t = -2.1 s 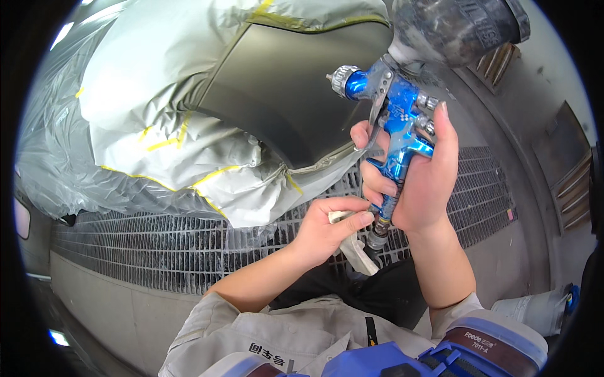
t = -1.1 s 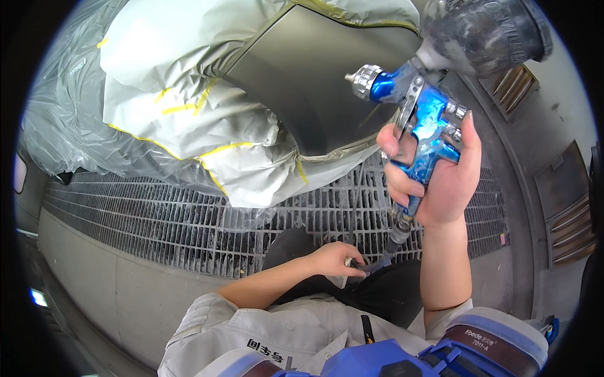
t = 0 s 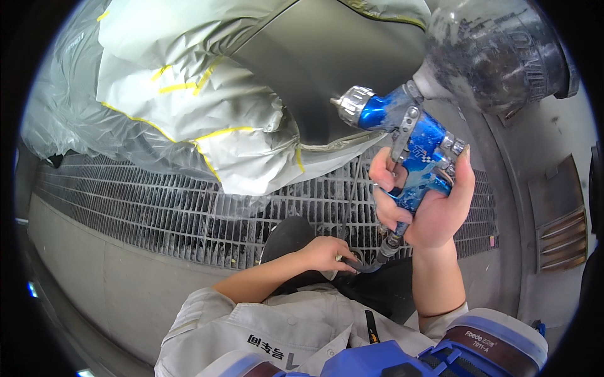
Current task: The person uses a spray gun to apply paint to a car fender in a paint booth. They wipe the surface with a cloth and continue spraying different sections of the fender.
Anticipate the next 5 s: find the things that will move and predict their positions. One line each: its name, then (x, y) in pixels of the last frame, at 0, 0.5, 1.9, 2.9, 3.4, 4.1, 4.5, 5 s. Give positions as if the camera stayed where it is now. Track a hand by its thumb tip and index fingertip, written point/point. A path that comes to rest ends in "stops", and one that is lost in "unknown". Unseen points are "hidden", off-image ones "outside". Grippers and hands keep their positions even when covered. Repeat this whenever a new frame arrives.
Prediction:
blue spray gun with paint cup: (425, 132) (407, 149) (404, 205) (377, 198) (417, 202) (455, 185) (477, 154) (489, 111)
folded off-white cloth: (329, 272) (323, 273) (323, 286) (314, 284) (313, 281) (319, 277) (334, 274) (338, 267)
blue-grey air hose: (363, 268) (355, 265) (362, 291) (354, 288) (360, 285) (379, 277) (402, 264) (409, 266)
left hand: (350, 271)/(352, 261) (343, 269)/(345, 260) (339, 291)/(343, 282) (329, 290)/(330, 282) (336, 286)/(333, 276) (348, 278)/(345, 268) (361, 270)/(360, 262) (354, 264)/(356, 256)
right hand: (468, 142)/(391, 154) (446, 161)/(377, 163) (438, 210)/(384, 223) (394, 196)/(364, 214) (432, 206)/(401, 212) (473, 193)/(438, 195) (499, 160)/(465, 164) (510, 110)/(475, 116)

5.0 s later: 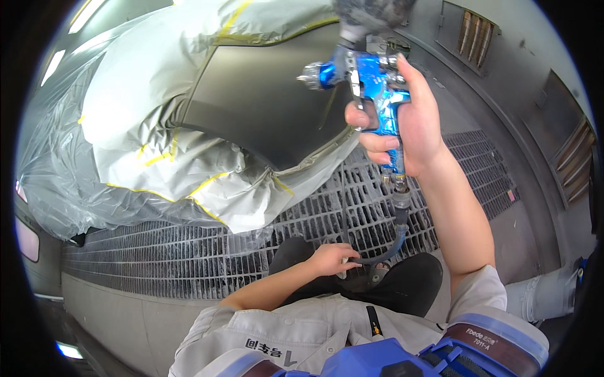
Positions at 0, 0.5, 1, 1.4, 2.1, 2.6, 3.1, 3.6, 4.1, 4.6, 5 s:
blue spray gun with paint cup: (372, 74) (366, 29) (435, 51) (447, 58) (419, 116) (398, 150) (394, 159) (421, 127) (447, 81) (439, 24) (411, 4)
folded off-white cloth: (341, 272) (335, 272) (325, 265) (333, 262) (342, 271) (300, 272) (308, 271) (318, 271) (332, 270) (386, 228) (427, 181)
blue-grey air hose: (387, 254) (392, 236) (402, 223) (407, 206) (409, 220) (393, 238) (383, 245) (401, 219) (442, 207) (487, 147) (486, 88)
left hand: (355, 266)/(356, 257) (350, 260)/(348, 251) (338, 251)/(337, 244) (345, 250)/(342, 243) (355, 263)/(348, 258) (339, 272)/(334, 267) (329, 271)/(323, 268) (349, 265)/(339, 264) (378, 265)/(372, 261) (431, 210)/(428, 207) (461, 160)/(454, 161)
right hand: (402, 57)/(356, 88) (396, 13)/(347, 43) (454, 42)/(427, 68) (464, 54)/(438, 76) (434, 111)/(413, 128) (411, 143)/(393, 161) (405, 152)/(389, 173) (431, 123)/(413, 138) (458, 80)/(442, 95) (449, 21)/(440, 37) outside/(418, 13)

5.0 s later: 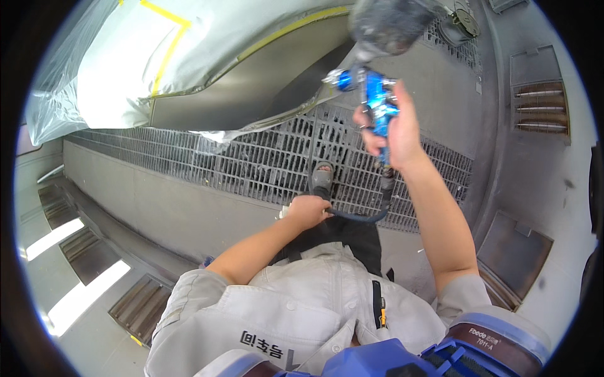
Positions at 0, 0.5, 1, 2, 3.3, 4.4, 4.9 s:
blue spray gun with paint cup: (377, 88) (415, 64) (417, 63) (385, 102) (415, 76) (430, 48) (431, 28)
folded off-white cloth: (284, 213) (316, 223) (352, 239) (360, 249) (392, 216) hidden hidden
blue-grey air hose: (363, 219) (402, 192) (409, 175) (395, 189) (425, 150) (453, 143) (459, 125)
left hand: (326, 216)/(326, 209) (355, 207)/(352, 200) (377, 207)/(368, 205) (375, 220)/(370, 218) (411, 189)/(404, 189) (426, 187)/(419, 186) (434, 173)/(427, 173)
right hand: (402, 80)/(365, 112) (434, 60)/(401, 76) (434, 64)/(411, 83) (398, 101)/(382, 120) (430, 75)/(409, 90) (442, 40)/(428, 63) (439, 23)/(430, 35)

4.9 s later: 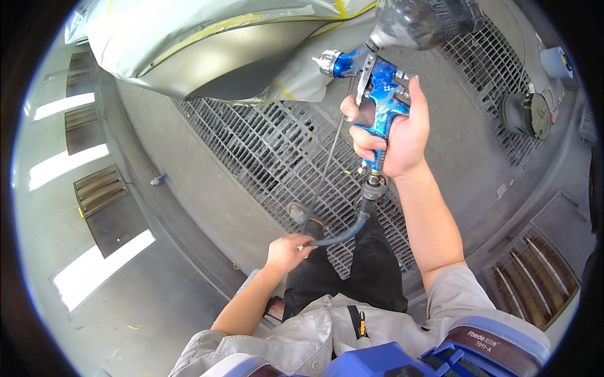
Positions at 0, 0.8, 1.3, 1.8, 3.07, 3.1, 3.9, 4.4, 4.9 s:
blue spray gun with paint cup: (381, 76) (429, 71) (414, 85) (373, 107) (307, 125) (309, 125) (386, 116) (409, 172) (344, 215)
folded off-white cloth: hidden hidden hidden hidden hidden hidden hidden (344, 245) (325, 274)
blue-grey air hose: (343, 237) (374, 213) (370, 216) (350, 227) (302, 207) (302, 207) (351, 204) (368, 259) (330, 298)
left hand: (314, 248)/(311, 242) (330, 238)/(324, 232) (324, 240)/(317, 234) (307, 249)/(301, 244) (275, 239)/(270, 235) (275, 240)/(270, 236) (309, 233)/(303, 228) (353, 244)/(355, 235) (340, 255)/(342, 249)
right hand: (418, 75)/(364, 90) (453, 74)/(411, 77) (439, 85)/(399, 91) (394, 104)/(360, 115) (319, 122)/(298, 130) (321, 122)/(299, 131) (409, 120)/(367, 121) (441, 184)/(377, 186) (379, 226)/(323, 232)

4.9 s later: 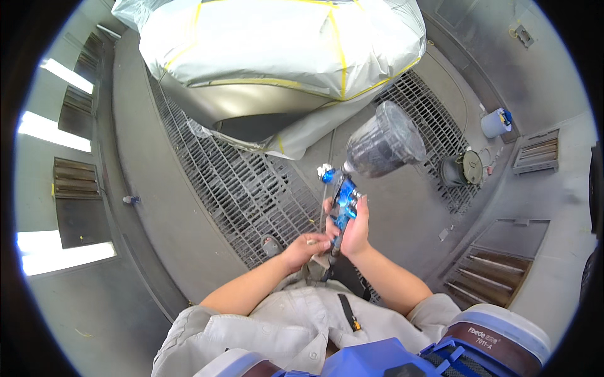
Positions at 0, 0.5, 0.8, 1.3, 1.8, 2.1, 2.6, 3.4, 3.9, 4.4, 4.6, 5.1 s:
blue spray gun with paint cup: (345, 191) (341, 177) (311, 163) (276, 134) (280, 134) (293, 134) (287, 166) (271, 159) (260, 129) (253, 134) (253, 145) (221, 155)
folded off-white cloth: (316, 264) (201, 259) (191, 277) (226, 299) (214, 298) (204, 297) hidden hidden (161, 290) hidden hidden hidden
blue-grey air hose: (327, 271) (289, 269) (285, 264) (279, 241) (282, 234) (265, 231) (236, 241) (237, 236) (253, 220) (254, 219) (243, 231) (210, 226)
left hand: (328, 246)/(329, 243) (178, 242)/(198, 240) (180, 272)/(184, 266) (219, 295)/(225, 291) (240, 311)/(243, 309) (213, 301)/(214, 294) (166, 298)/(165, 292) (166, 279)/(171, 274) (188, 288)/(189, 282) (196, 305)/(191, 301) (194, 319)/(191, 316) (176, 302)/(177, 306)
right hand: (365, 193)/(330, 207) (361, 179)/(327, 187) (307, 169)/(305, 175) (273, 146)/(273, 156) (279, 147)/(277, 158) (288, 146)/(284, 155) (279, 171)/(276, 179) (261, 166)/(258, 174) (254, 138)/(254, 149) (249, 144)/(249, 154) (247, 155)/(245, 166) (217, 164)/(217, 173)

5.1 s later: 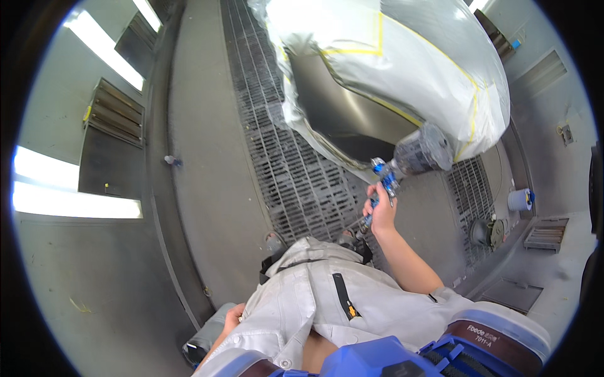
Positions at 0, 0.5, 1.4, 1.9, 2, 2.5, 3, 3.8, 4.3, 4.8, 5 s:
blue spray gun with paint cup: (387, 176) (359, 167) (332, 136) (307, 146) (300, 148) (303, 148) (337, 148) (337, 195) (316, 135) (304, 129) (307, 129)
folded off-white cloth: hidden (218, 246) hidden hidden hidden (190, 137) (184, 158) (175, 193) (194, 209) (187, 196) (171, 198)
blue-grey air hose: (347, 238) (304, 235) (271, 178) (242, 166) (237, 163) (239, 169) (269, 184) (266, 218) (249, 186) (247, 181) (247, 180)
left hand: (250, 304)/(247, 308) (216, 223)/(218, 230) (185, 228)/(184, 232) (179, 161)/(177, 169) (178, 150)/(176, 159) (205, 132)/(205, 135) (199, 154)/(198, 155) (193, 183)/(190, 186) (216, 203)/(214, 206) (202, 184)/(199, 191) (189, 188)/(187, 191)
right hand: (380, 183)/(373, 190) (353, 172)/(346, 178) (322, 139)/(318, 143) (300, 146)/(291, 148) (293, 147)/(284, 149) (294, 146)/(284, 149) (328, 149)/(318, 154) (329, 195)/(318, 195) (304, 137)/(299, 142) (294, 130)/(286, 137) (298, 131)/(293, 136)

